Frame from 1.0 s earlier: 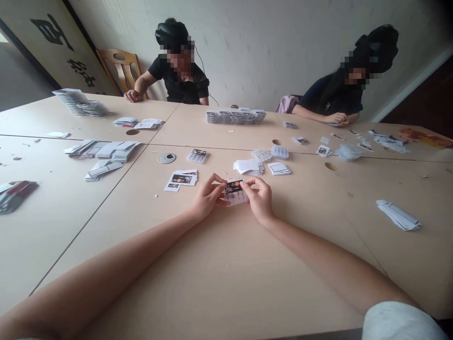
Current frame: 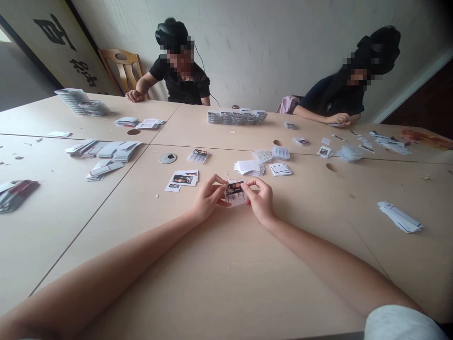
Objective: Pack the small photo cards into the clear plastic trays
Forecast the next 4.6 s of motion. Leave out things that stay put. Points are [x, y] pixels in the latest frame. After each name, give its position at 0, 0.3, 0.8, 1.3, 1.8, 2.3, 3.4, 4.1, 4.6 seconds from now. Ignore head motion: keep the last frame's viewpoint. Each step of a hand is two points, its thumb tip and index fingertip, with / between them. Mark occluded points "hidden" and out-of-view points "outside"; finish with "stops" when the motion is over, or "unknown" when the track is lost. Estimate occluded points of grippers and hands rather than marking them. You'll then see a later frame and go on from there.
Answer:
clear plastic tray with photo card: [236, 193] [235, 193] [235, 192] [233, 191] [232, 194] [231, 191] [227, 181] [197, 146] [197, 152]
left hand: [230, 184]/[224, 188] [229, 184]/[223, 188] [228, 182]/[222, 185] [226, 180]/[224, 184] [229, 182]/[222, 185] [226, 181]/[221, 184] [228, 186]/[222, 174] [207, 151]/[194, 140] [205, 159]/[191, 153]
right hand: [242, 183]/[247, 191] [242, 183]/[247, 191] [241, 182]/[251, 192] [242, 181]/[241, 186] [241, 183]/[239, 188] [238, 188]/[236, 185] [234, 185]/[231, 185] [232, 184]/[228, 188] [230, 186]/[227, 191]

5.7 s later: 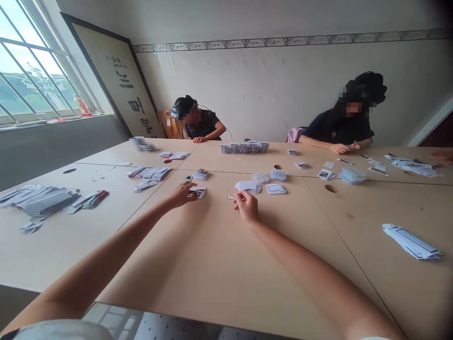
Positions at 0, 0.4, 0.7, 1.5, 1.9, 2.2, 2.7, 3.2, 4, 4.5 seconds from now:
clear plastic tray: [278, 175] [278, 175] [278, 175] [277, 177] [275, 177] [259, 178] [229, 204] stops
left hand: [199, 198]/[199, 186] [195, 194]/[198, 195] [192, 191]/[195, 182] [197, 197]/[199, 194] [197, 197]/[200, 194] [197, 197]/[200, 195] [197, 197]/[200, 195] [197, 198]/[200, 195] [199, 199]/[201, 194] [206, 204]/[211, 194]
right hand: [236, 194]/[234, 199] [259, 190]/[257, 185] [263, 190]/[261, 182] [277, 182]/[272, 177] [280, 176]/[277, 172] [260, 179]/[264, 174] [234, 205]/[236, 201] [236, 205]/[233, 204] stops

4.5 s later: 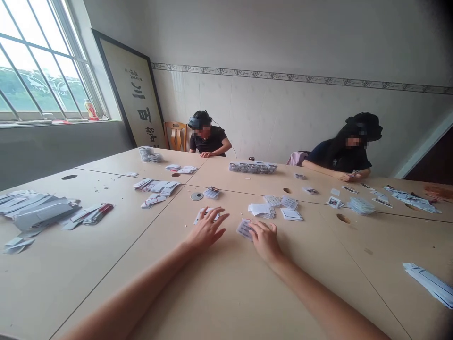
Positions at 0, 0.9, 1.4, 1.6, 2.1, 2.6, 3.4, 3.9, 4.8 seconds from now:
left hand: [224, 227]/[229, 216] [241, 237]/[242, 215] [244, 242]/[243, 224] [244, 242]/[242, 224] [245, 243]/[247, 221] [247, 247]/[248, 224] [249, 243]/[245, 223] [249, 244]/[245, 224] [250, 248]/[245, 225]

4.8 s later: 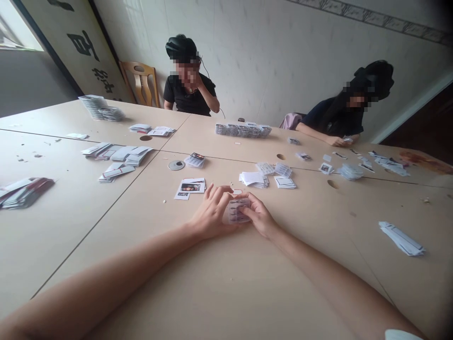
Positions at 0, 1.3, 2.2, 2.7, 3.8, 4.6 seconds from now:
clear plastic tray: [239, 209] [239, 205] [238, 204] [235, 203] [236, 203] [238, 200]
small photo card with white back: [191, 187] [191, 187] [191, 187] [191, 187] [219, 197] [233, 197]
left hand: [241, 223]/[235, 200] [238, 216]/[234, 194] [229, 206]/[238, 190] [224, 201]/[219, 180] [221, 191]/[221, 190] [234, 209]/[228, 216]
right hand: [240, 206]/[237, 199] [245, 209]/[241, 192] [240, 205]/[247, 187] [244, 203]/[244, 193] [249, 199]/[245, 190] [238, 208]/[236, 209]

